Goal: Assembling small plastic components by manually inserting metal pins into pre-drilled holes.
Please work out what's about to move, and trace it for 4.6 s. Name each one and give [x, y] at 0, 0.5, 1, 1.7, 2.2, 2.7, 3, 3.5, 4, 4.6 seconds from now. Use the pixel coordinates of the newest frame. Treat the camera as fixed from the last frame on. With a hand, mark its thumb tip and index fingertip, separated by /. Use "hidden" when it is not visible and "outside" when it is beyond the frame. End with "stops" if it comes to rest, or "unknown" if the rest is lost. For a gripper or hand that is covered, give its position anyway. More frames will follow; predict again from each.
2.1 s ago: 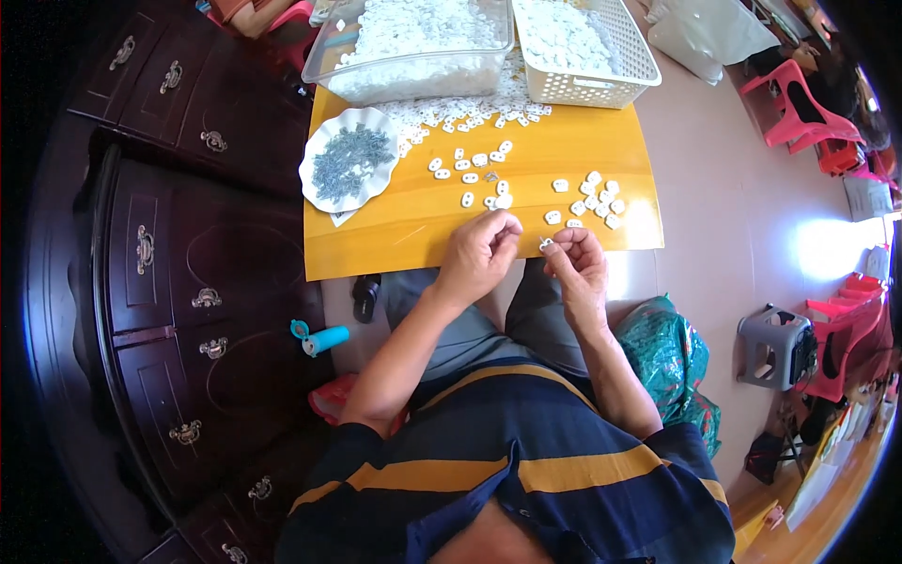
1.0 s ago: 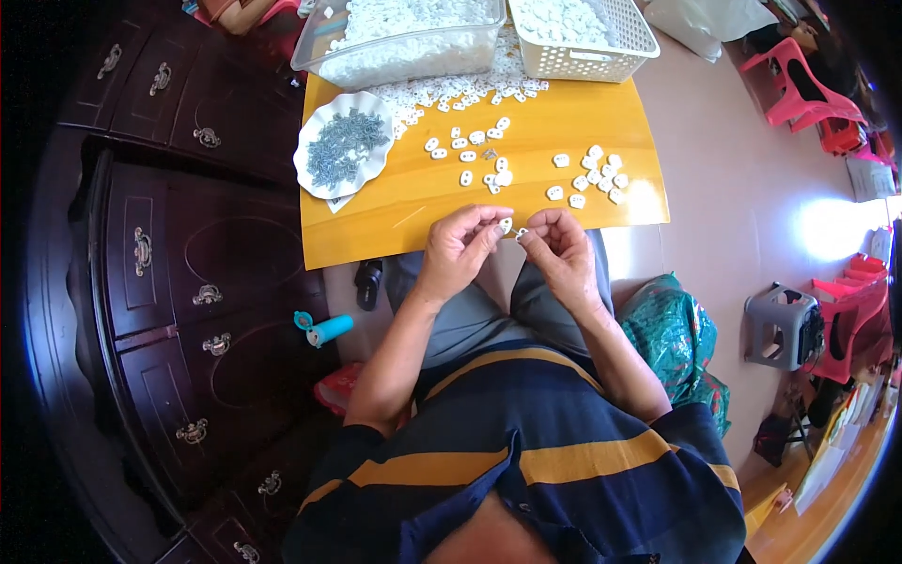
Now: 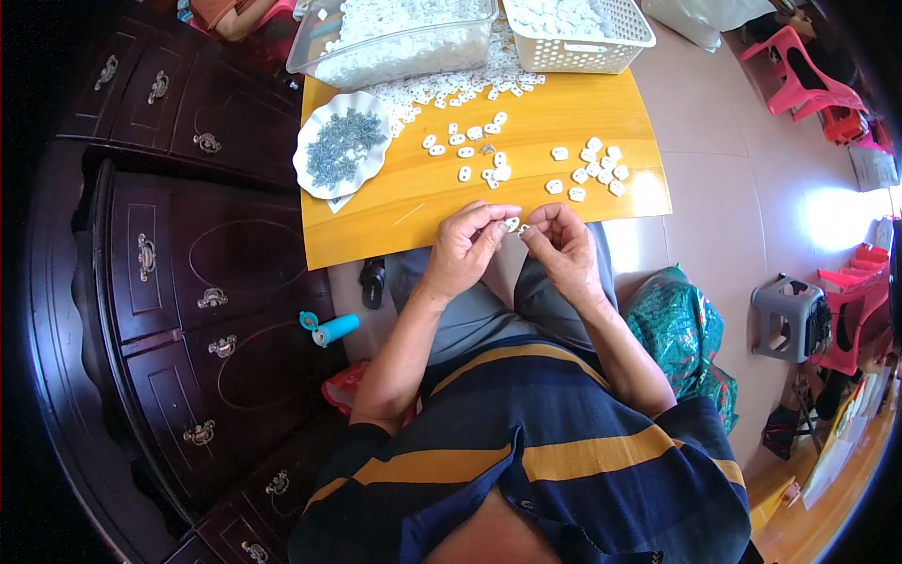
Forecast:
white two-hole plastic piece: [523, 228] [517, 234] [519, 233] [522, 230] [550, 217] [551, 189] [568, 176] stops
white two-hole plastic piece: [512, 224] [515, 231] [519, 229] [522, 227] [550, 217] [551, 189] [568, 176] stops
left hand: [504, 225]/[515, 212] [514, 230]/[523, 217] [526, 242]/[523, 214] [528, 235]/[528, 216] [571, 415]/[598, 387] [585, 434]/[604, 400] [497, 195]/[497, 185] [482, 154]/[477, 151] [479, 148]/[473, 148] [508, 203]/[497, 194]
right hand: [526, 231]/[529, 222] [523, 232]/[518, 230] [533, 222]/[521, 228] [536, 221]/[520, 234] [558, 207]/[559, 222] [558, 179]/[562, 189] [578, 163]/[587, 173] [579, 177]/[583, 183] [557, 189]/[563, 194] [517, 191]/[511, 212]

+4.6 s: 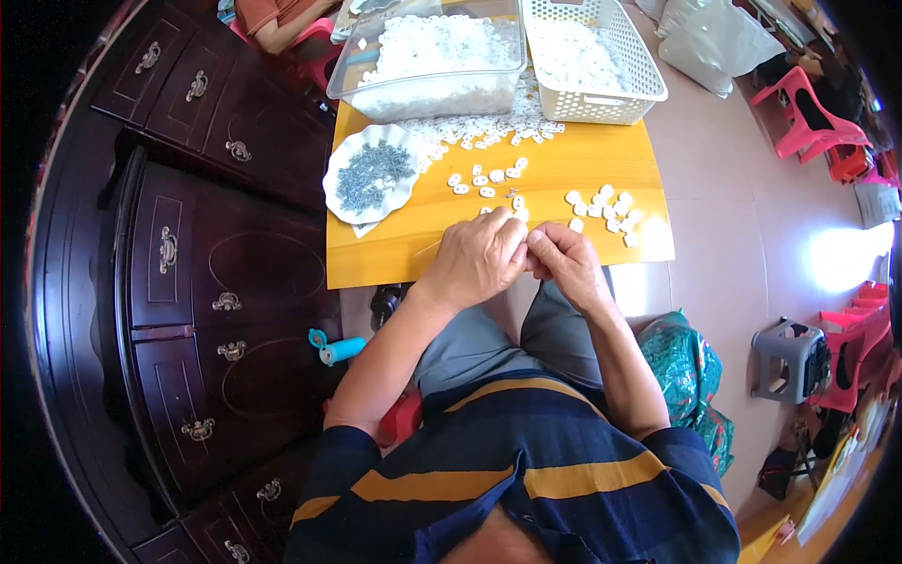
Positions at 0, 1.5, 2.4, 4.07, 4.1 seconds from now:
white two-hole plastic piece: hidden hidden [536, 211] [512, 272] [513, 272]
left hand: [522, 244]/[513, 235] [492, 266]/[490, 268] [494, 268]/[490, 272] [495, 272]/[498, 272] [496, 272]/[499, 272]
right hand: [531, 233]/[524, 252] [522, 207]/[525, 203] [535, 217]/[539, 205] [517, 270]/[512, 265] [518, 269]/[513, 264]

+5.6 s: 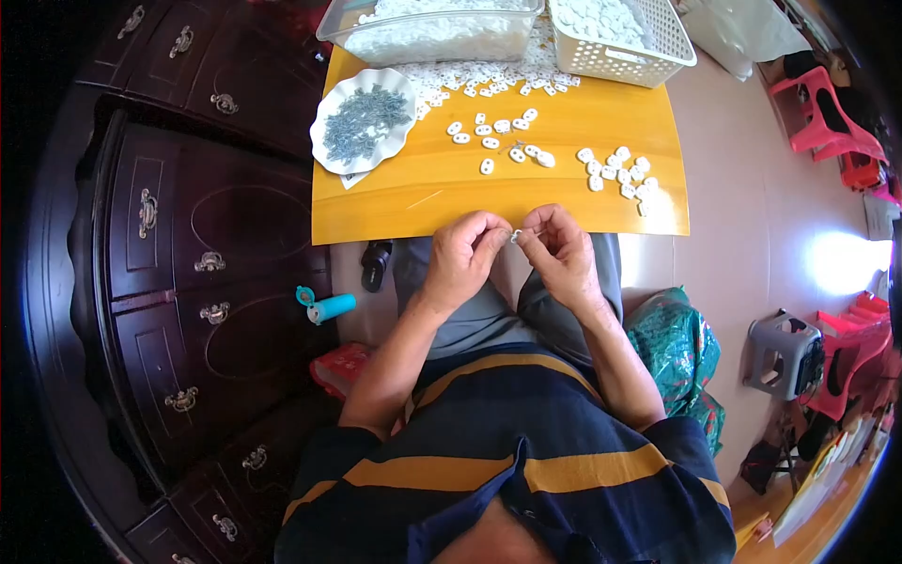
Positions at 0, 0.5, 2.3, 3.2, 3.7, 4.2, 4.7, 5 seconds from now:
white two-hole plastic piece: [517, 234] [518, 231] [541, 216] [539, 221] stops
white two-hole plastic piece: [545, 159] [545, 159] [526, 206] [525, 210] [531, 218] stops
left hand: [505, 228]/[505, 230] [510, 230]/[507, 226] [525, 215]/[531, 197] [522, 218]/[530, 199] [526, 226]/[536, 207] [532, 234]/[543, 205] [539, 235]/[538, 205] [538, 234]/[537, 211]
right hand: [521, 237]/[527, 231] [522, 233]/[531, 228] [546, 215]/[554, 212] [543, 220]/[551, 216] [539, 223]/[546, 220] [541, 222]/[536, 221] [550, 213]/[538, 218] [546, 214]/[532, 226]

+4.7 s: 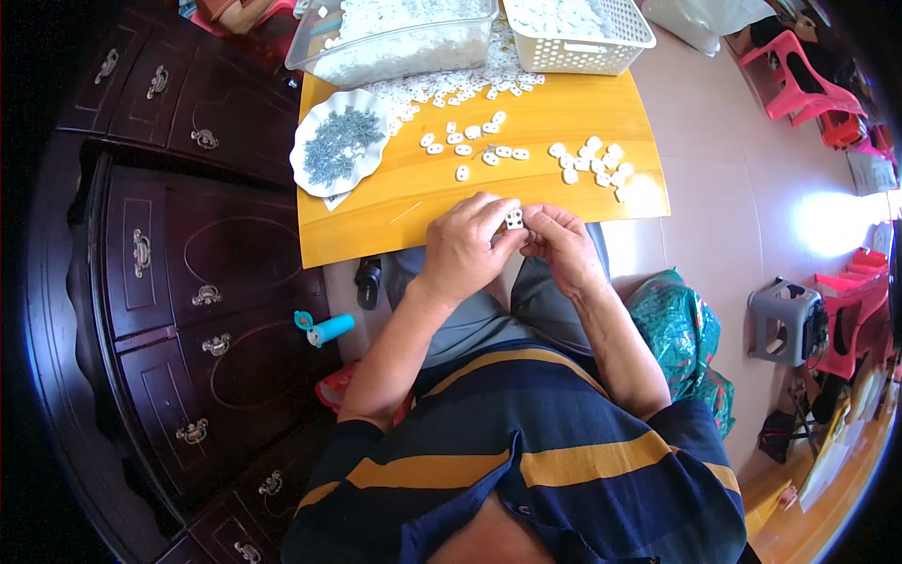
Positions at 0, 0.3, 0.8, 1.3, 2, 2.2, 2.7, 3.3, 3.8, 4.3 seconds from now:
white two-hole plastic piece: [514, 223] [512, 224] [515, 224] [559, 199] [572, 188] stops
white two-hole plastic piece: [514, 216] [512, 219] [515, 222] [559, 199] [572, 188] stops
bunch of white plastic pieces: hidden hidden hidden hidden [509, 82] [509, 82] [503, 81] [525, 134] stops
left hand: [520, 234]/[515, 205] [518, 233]/[515, 211] [519, 230]/[519, 213] [481, 185]/[476, 177] [472, 156]/[467, 156] [470, 171]/[464, 171] [479, 228]/[476, 228] [481, 233]/[474, 234] [483, 234]/[482, 220] [485, 232]/[485, 222]
right hand: [528, 211]/[517, 217] [525, 212]/[512, 226] [527, 215]/[514, 231] [569, 195]/[570, 202] [583, 173]/[587, 167] [553, 133]/[551, 108] [524, 106]/[502, 83] [550, 130]/[539, 115] [547, 134]/[552, 124] [555, 120]/[557, 114]

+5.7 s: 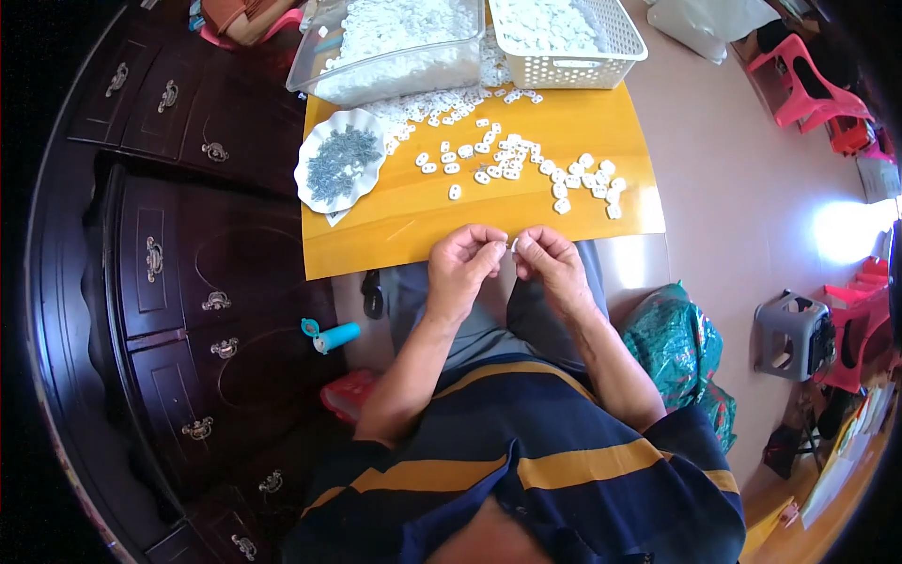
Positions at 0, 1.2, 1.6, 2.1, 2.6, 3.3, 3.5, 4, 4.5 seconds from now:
white two-hole plastic piece: [454, 192] [454, 192] [454, 192] [454, 192] [454, 192] [454, 192] [453, 198] [471, 212] [501, 236]
left hand: [501, 245]/[502, 240] [497, 250]/[492, 242] [498, 251]/[494, 242] [500, 251]/[498, 242] [494, 245]/[496, 227] [457, 198]/[453, 184] [457, 200]/[452, 190] [467, 210]/[464, 197] [496, 232]/[498, 227]
right hand: [521, 241]/[514, 245] [512, 254]/[510, 247] [512, 253]/[513, 244] [515, 254]/[522, 255] [514, 250]/[527, 253] stops

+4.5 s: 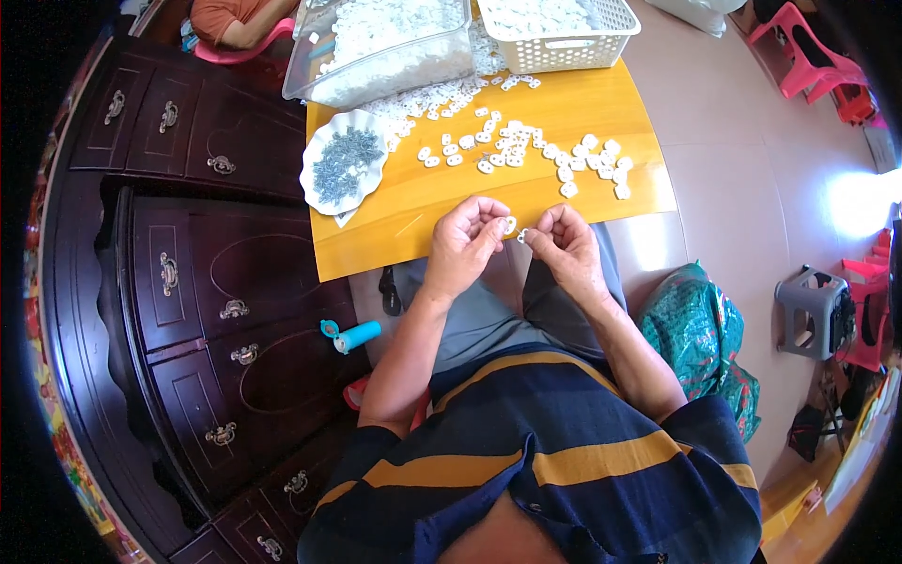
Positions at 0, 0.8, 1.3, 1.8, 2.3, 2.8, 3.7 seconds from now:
left hand: [504, 220]/[506, 214] [515, 229]/[519, 220] [528, 246]/[527, 217] [527, 248]/[530, 223] [529, 244]/[523, 206] [531, 240]/[525, 205] [524, 248]/[527, 225]

